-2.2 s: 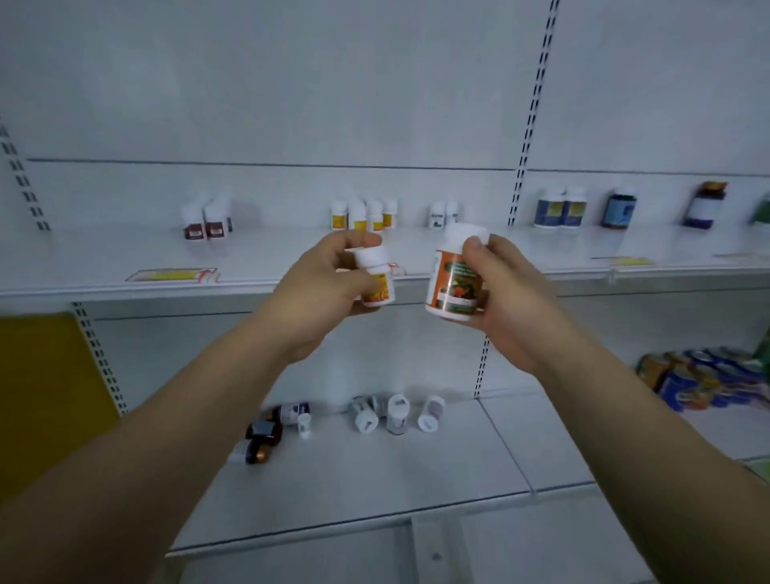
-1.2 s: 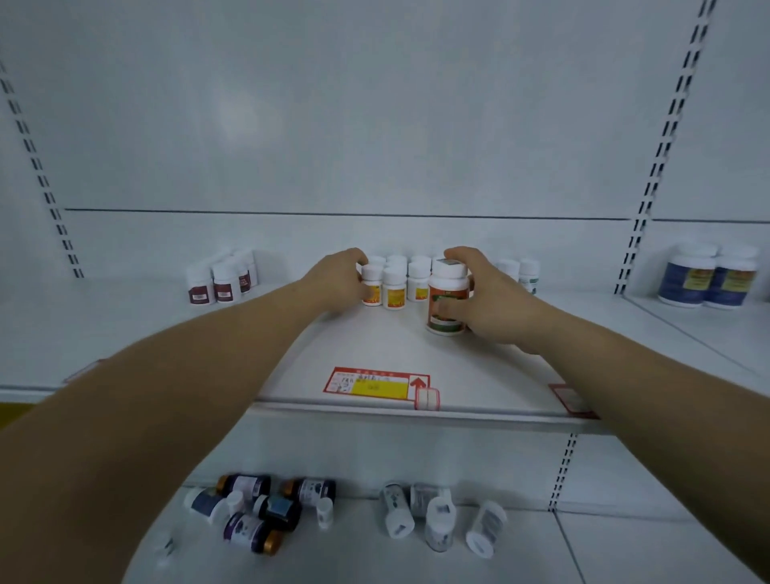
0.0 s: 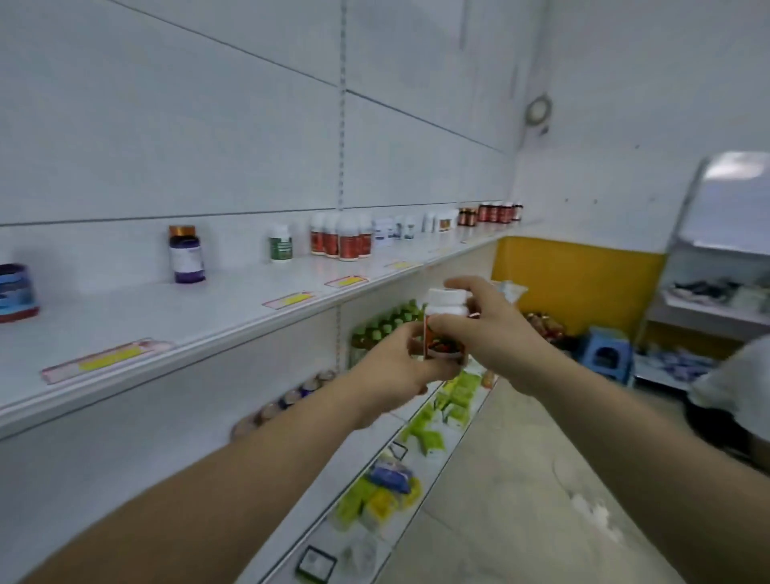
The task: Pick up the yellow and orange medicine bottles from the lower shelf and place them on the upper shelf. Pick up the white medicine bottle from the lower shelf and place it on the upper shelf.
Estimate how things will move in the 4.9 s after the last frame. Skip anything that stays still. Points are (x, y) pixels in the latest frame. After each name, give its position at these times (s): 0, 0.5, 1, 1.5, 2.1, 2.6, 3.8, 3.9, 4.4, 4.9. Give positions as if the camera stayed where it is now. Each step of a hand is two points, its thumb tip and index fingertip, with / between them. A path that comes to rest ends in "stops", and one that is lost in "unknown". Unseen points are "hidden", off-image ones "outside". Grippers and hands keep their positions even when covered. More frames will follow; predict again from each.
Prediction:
white bottle with orange label: (445, 323) (528, 257) (521, 228) (474, 223) (454, 223) hidden hidden hidden hidden hidden
left hand: (461, 362)/(452, 331) (537, 275)/(529, 259) (526, 246)/(519, 235) (472, 234)/(453, 234) (473, 233)/(454, 229) (490, 281)/(471, 275) outside outside outside outside
right hand: (425, 312)/(438, 277) (521, 247)/(526, 234) (515, 222)/(516, 212) (470, 219)/(467, 210) (453, 223)/(446, 211) (478, 262)/(453, 251) outside outside outside outside

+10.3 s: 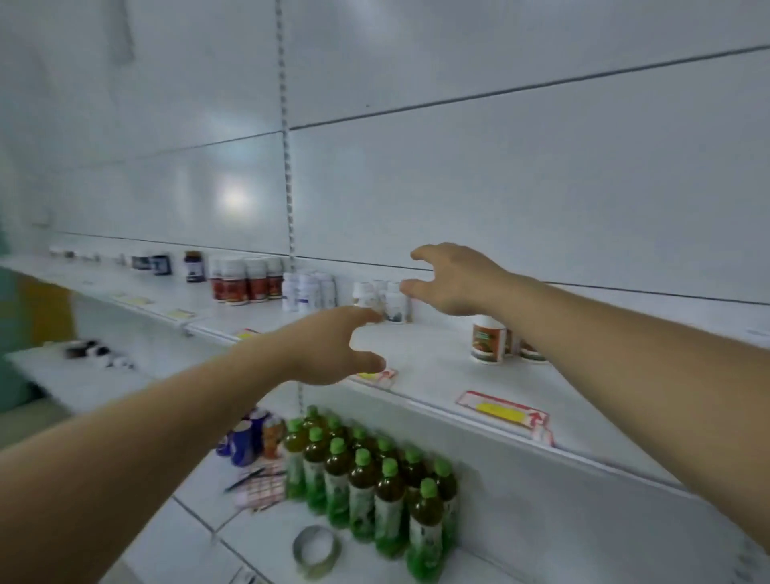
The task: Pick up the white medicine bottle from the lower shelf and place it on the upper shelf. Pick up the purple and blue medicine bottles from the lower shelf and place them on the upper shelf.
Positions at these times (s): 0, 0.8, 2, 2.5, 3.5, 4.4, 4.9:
purple bottle with copper cap: (55, 352) (55, 352) (55, 352) (55, 352) (28, 345) outside outside
dark bottle with blue label: (71, 351) (71, 351) (71, 351) (71, 351) (53, 349) outside outside
left hand: (389, 358)/(385, 310) outside/(7, 390) outside (4, 341)/(18, 338) (29, 347)/(33, 346) outside outside
right hand: (397, 282)/(411, 252) (7, 370)/(35, 353) (15, 337)/(36, 337) (32, 334)/(48, 336) (50, 341)/(56, 348) outside outside

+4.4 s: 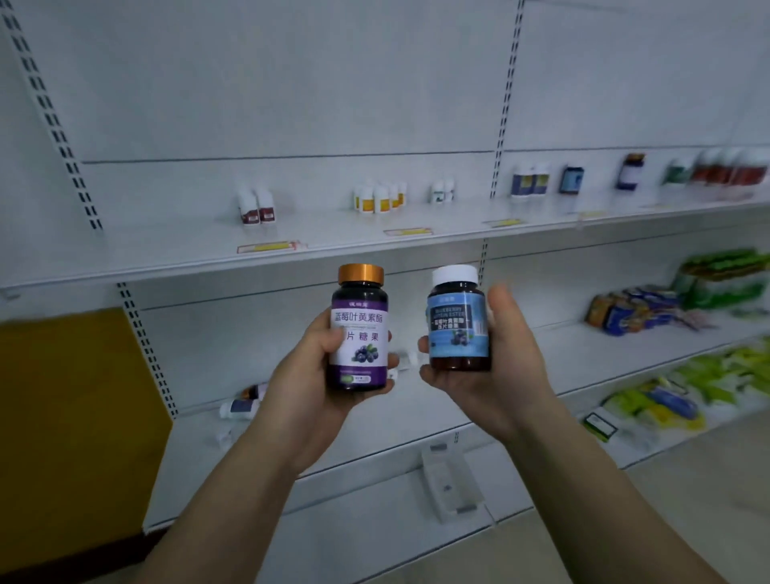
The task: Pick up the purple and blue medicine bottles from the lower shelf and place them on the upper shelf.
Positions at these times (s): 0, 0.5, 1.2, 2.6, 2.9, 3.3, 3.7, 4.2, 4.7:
purple bottle with copper cap: (359, 328) (680, 278) (766, 223) (633, 173) (626, 173) (634, 165) stops
dark bottle with blue label: (457, 318) outside outside (672, 179) (665, 179) (659, 176) (617, 182) (590, 178) (611, 180)
left hand: (341, 330)/(364, 308) (689, 287)/(671, 259) outside/(767, 217) (636, 180)/(621, 161) (630, 178)/(608, 161) (640, 189)/(614, 189) (612, 204)/(590, 199) (611, 204)/(588, 198) (625, 191)/(599, 188)
right hand: (481, 286)/(427, 305) outside/(745, 245) outside (672, 176)/(671, 159) (665, 178)/(659, 160) (660, 178)/(649, 153) (618, 184)/(611, 158) (591, 178)/(587, 161) (605, 164)/(597, 147)

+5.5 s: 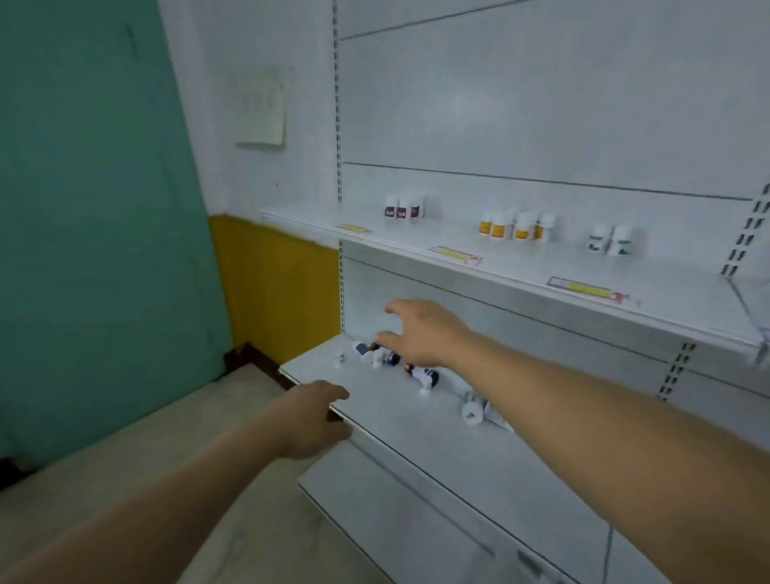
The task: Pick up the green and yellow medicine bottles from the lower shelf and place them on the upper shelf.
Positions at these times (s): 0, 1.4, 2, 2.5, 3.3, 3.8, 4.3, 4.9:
small white bottle with green label: (339, 359) (338, 361) (296, 309) (254, 269) (325, 239) (389, 222) (454, 223) (478, 226)
small white bottle with yellow label: (378, 358) hidden (334, 325) (301, 289) (376, 245) (444, 236) (507, 230) (512, 228)
left hand: (357, 422)/(353, 387) (338, 364)/(346, 358) (300, 305)/(307, 296) (261, 257)/(272, 249) (323, 214)/(346, 213) (394, 230)/(402, 203) (458, 234)/(470, 212) (480, 237)/(492, 213)
right hand: (374, 333)/(385, 306) (374, 369)/(377, 352) (335, 318)/(329, 305) (301, 276)/(297, 265) (385, 232)/(378, 214) (450, 231)/(442, 208) (503, 232)/(514, 213) (503, 233)/(523, 217)

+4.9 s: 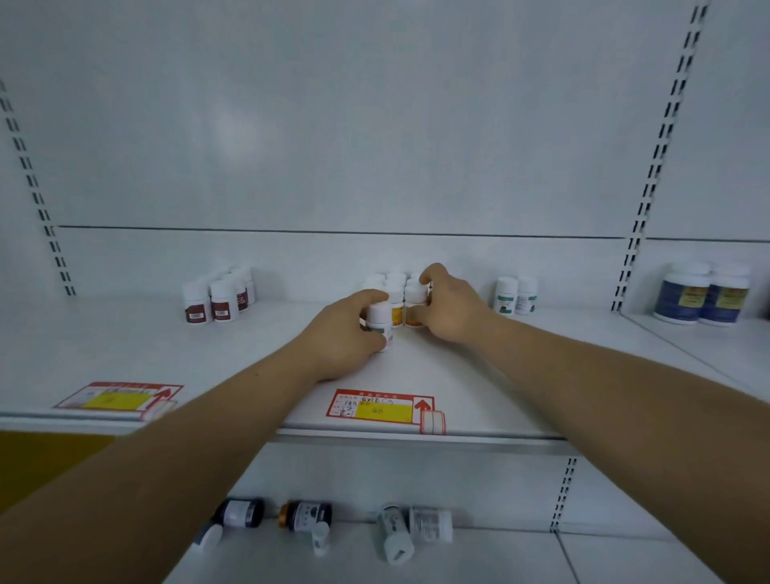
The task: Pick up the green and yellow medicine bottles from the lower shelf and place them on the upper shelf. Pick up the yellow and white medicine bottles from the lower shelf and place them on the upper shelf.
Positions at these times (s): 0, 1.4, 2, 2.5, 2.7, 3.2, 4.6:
small white bottle with green label: (379, 319) (500, 301) (506, 304) stops
small white bottle with yellow label: (320, 538) (320, 538) (320, 538) (320, 538) (320, 538) (320, 538) outside
white bottle with grey label: (395, 533) (395, 533) (395, 533) (395, 533) (395, 533) (395, 533) outside
left hand: (386, 335)/(387, 292) (518, 313)/(496, 287) (508, 418)/(468, 364) outside outside (316, 581)/(302, 536) outside
right hand: (404, 313)/(421, 285) (560, 346)/(572, 326) (505, 331)/(515, 296) outside/(335, 569) outside (374, 559)/(388, 521) outside

